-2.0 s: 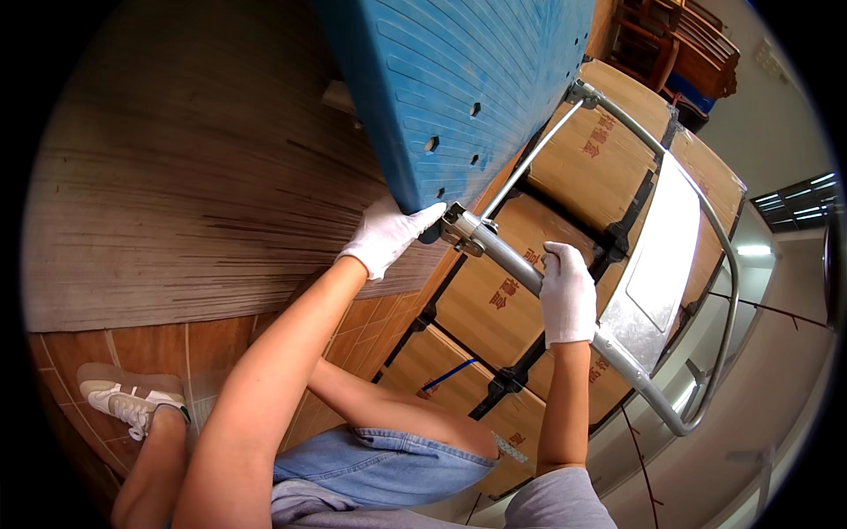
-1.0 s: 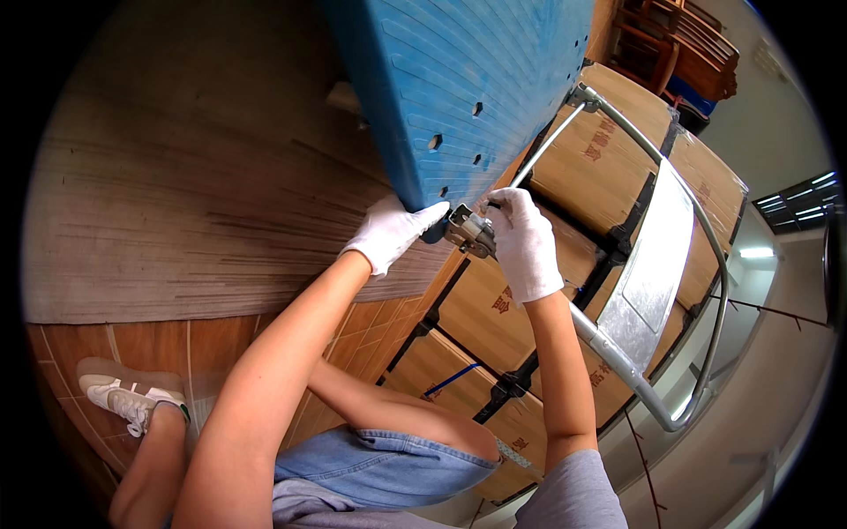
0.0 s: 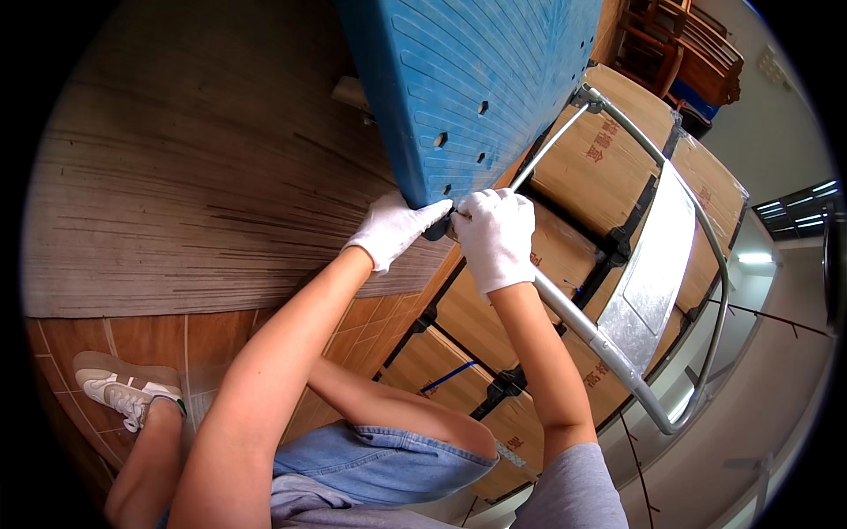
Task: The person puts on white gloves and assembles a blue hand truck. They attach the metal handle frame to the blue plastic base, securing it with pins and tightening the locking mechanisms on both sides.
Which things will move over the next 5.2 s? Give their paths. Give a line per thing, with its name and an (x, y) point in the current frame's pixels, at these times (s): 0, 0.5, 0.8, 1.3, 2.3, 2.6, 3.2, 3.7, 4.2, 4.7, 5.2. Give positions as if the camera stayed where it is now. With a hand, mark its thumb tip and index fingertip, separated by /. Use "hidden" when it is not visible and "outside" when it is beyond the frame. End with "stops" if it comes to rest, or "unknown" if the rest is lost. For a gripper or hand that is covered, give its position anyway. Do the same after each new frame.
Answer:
right hand: (460, 213)/(465, 212) (460, 215)/(468, 208) (469, 211)/(472, 206) (481, 203)/(487, 200) (469, 276)/(469, 252) (492, 210)/(489, 208) (483, 246)/(513, 236) (469, 274)/(476, 260) (448, 279)/(446, 255) (474, 197)/(476, 200) (478, 205)/(475, 205)

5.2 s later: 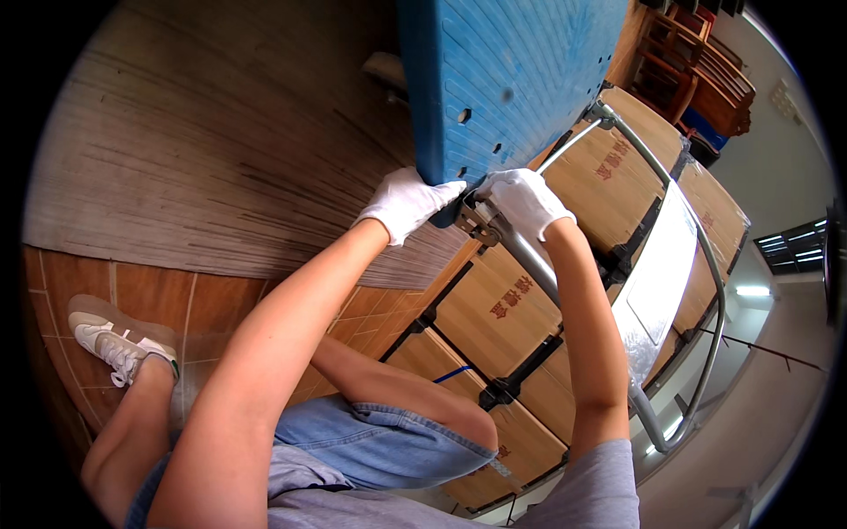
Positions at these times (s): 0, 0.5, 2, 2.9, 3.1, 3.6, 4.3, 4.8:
blue hand truck with metal handle: (508, 106) (506, 105) (483, 121) (488, 85) (488, 86) (491, 90) (490, 87) (485, 92)
left hand: (459, 187)/(445, 189) (460, 184)/(446, 187) (423, 140)/(404, 139) (424, 147)/(410, 153) (420, 147)/(407, 155) (430, 141)/(413, 141) (431, 146)/(417, 145) (428, 141)/(410, 139)
right hand: (492, 199)/(488, 200) (486, 204)/(488, 206) (423, 202)/(434, 180) (431, 205)/(438, 194) (439, 200)/(442, 183) (438, 191)/(442, 177) (438, 187)/(469, 181) (422, 191)/(441, 176)

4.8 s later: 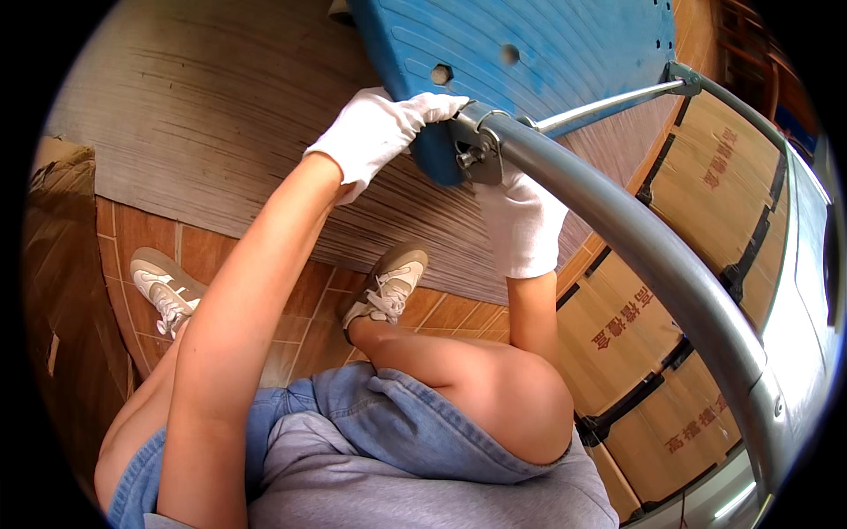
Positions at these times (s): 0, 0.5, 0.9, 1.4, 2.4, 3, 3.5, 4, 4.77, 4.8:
blue hand truck with metal handle: (516, 42) (518, 42) (527, 55) (505, 38) (515, 37) (516, 3) outside stops
small dark bolt: hidden hidden hidden hidden hidden (592, 127) (464, 99) (460, 111) hidden hidden
left hand: (458, 100)/(453, 109) (456, 87)/(452, 99) (454, 85)/(441, 95) (434, 77)/(437, 99) (454, 84)/(446, 104) (452, 97)/(442, 112) (457, 111)/(425, 132) (451, 109)/(427, 133) (451, 109)/(434, 121) (452, 107)/(435, 121)
right hand: (478, 169)/(495, 149) (473, 155)/(476, 134) (469, 143)/(479, 140) (463, 138)/(470, 129) (464, 138)/(472, 123) (584, 135)/(585, 108) (484, 96)/(467, 89) (478, 99)/(472, 99) (485, 99)/(483, 105) (489, 94)/(486, 101)

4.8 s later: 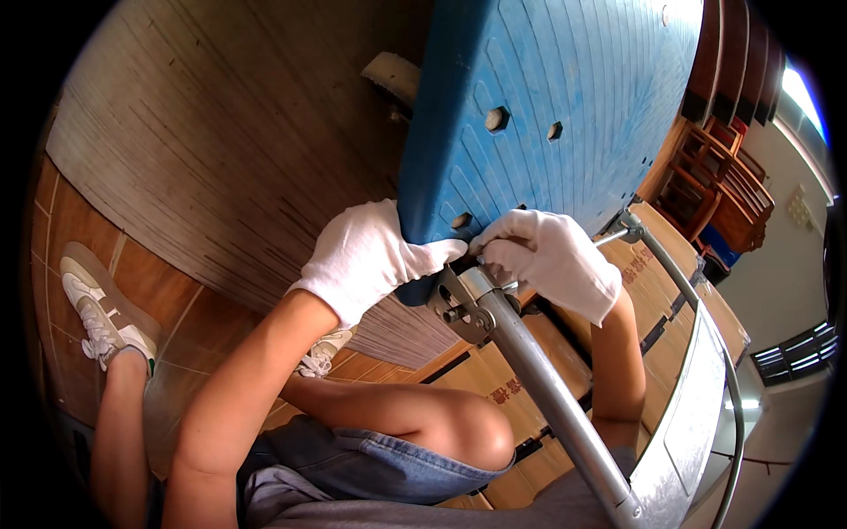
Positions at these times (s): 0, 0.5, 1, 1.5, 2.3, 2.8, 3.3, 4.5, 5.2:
blue hand truck with metal handle: (556, 112) (538, 170) (520, 161) (520, 143) (511, 131) (511, 133) (525, 123) (765, 123) (747, 57)
small dark bolt: hidden hidden hidden hidden (454, 296) (453, 315) outside hidden hidden
left hand: (456, 244)/(427, 238) (449, 229)/(423, 235) (451, 218)/(435, 202) (453, 217)/(426, 196) (388, 148)/(402, 162) (396, 167)/(425, 182) (446, 209)/(428, 198) unknown
right hand: (493, 249)/(484, 247) (500, 322)/(502, 314) (445, 287)/(451, 272) (438, 278)/(447, 264) (448, 286)/(453, 282) (450, 320)/(466, 316) (646, 491)/(663, 486) unknown

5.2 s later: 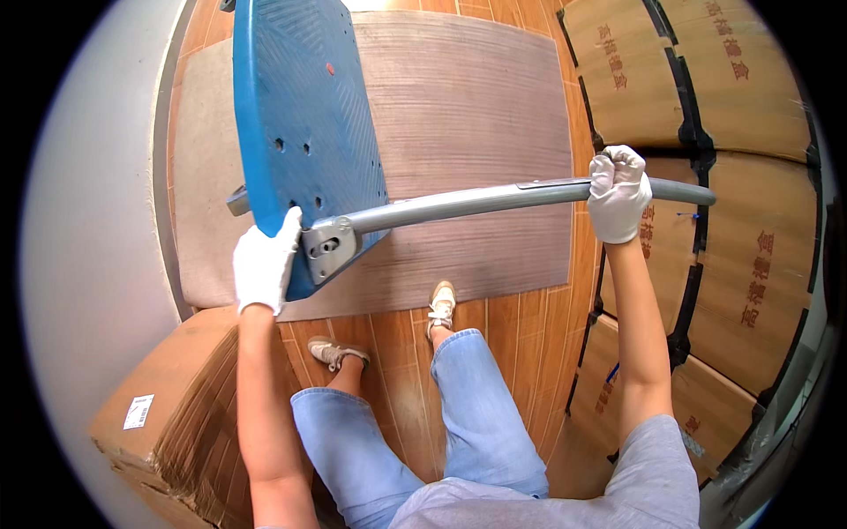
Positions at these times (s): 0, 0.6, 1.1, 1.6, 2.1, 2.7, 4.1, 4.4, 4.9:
blue hand truck with metal handle: (315, 139) (290, 127) (294, 128) (306, 97) (305, 92) (290, 98) stops
left hand: (298, 210)/(285, 235) (304, 227)/(288, 240) (349, 231)/(328, 256) (322, 244)/(310, 266) (281, 243)/(317, 266) (276, 262)/(294, 260) (452, 152)/(432, 131) (502, 198)/(488, 136) (282, 201)/(301, 180)
right hand: (600, 158)/(610, 158) (556, 163)/(563, 161) (526, 184)/(528, 189) (539, 174)/(537, 180) (526, 169)/(526, 178) (425, 175)/(420, 184) outside outside (296, 189)/(293, 176)

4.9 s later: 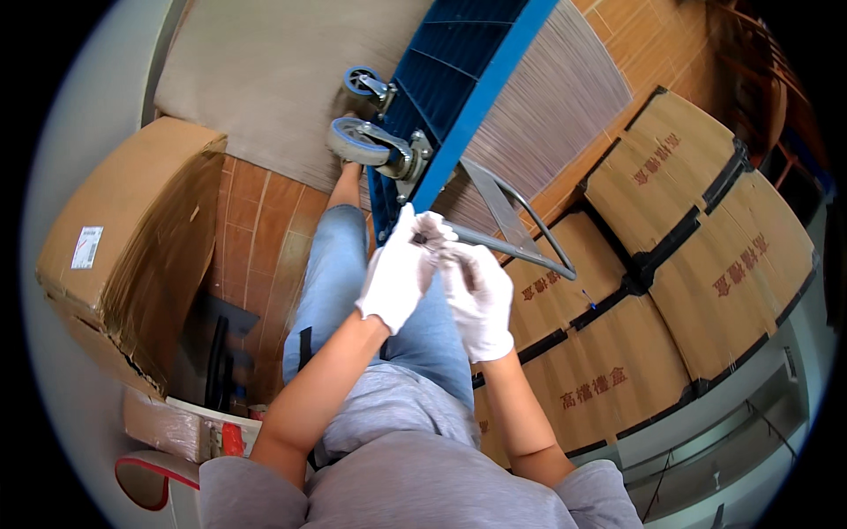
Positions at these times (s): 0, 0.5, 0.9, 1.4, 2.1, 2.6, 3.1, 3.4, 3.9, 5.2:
blue hand truck with metal handle: (457, 93) (457, 93) (457, 93) (438, 128) (426, 132) (426, 135) (430, 135) (428, 133) (431, 135) (413, 170)
small dark bolt: (420, 239) (442, 256) (456, 225) (410, 218) hidden hidden hidden hidden (409, 221) hidden
left hand: (405, 208)/(433, 219) (420, 238)/(443, 237) (378, 220)/(375, 216) (406, 238)/(382, 223) (413, 237)/(387, 215) (403, 234)/(372, 217) (401, 231)/(371, 216) (403, 232)/(374, 217) (405, 231)/(375, 219) (415, 252)/(414, 247)
right hand: (445, 258)/(447, 248) (440, 267)/(446, 254) (454, 232)/(455, 224) (417, 218)/(414, 214) (477, 235)/(483, 227) (472, 225)/(480, 215) (456, 209)/(461, 201) (429, 212)/(425, 206) (415, 226)/(414, 219) (418, 218)/(420, 214)

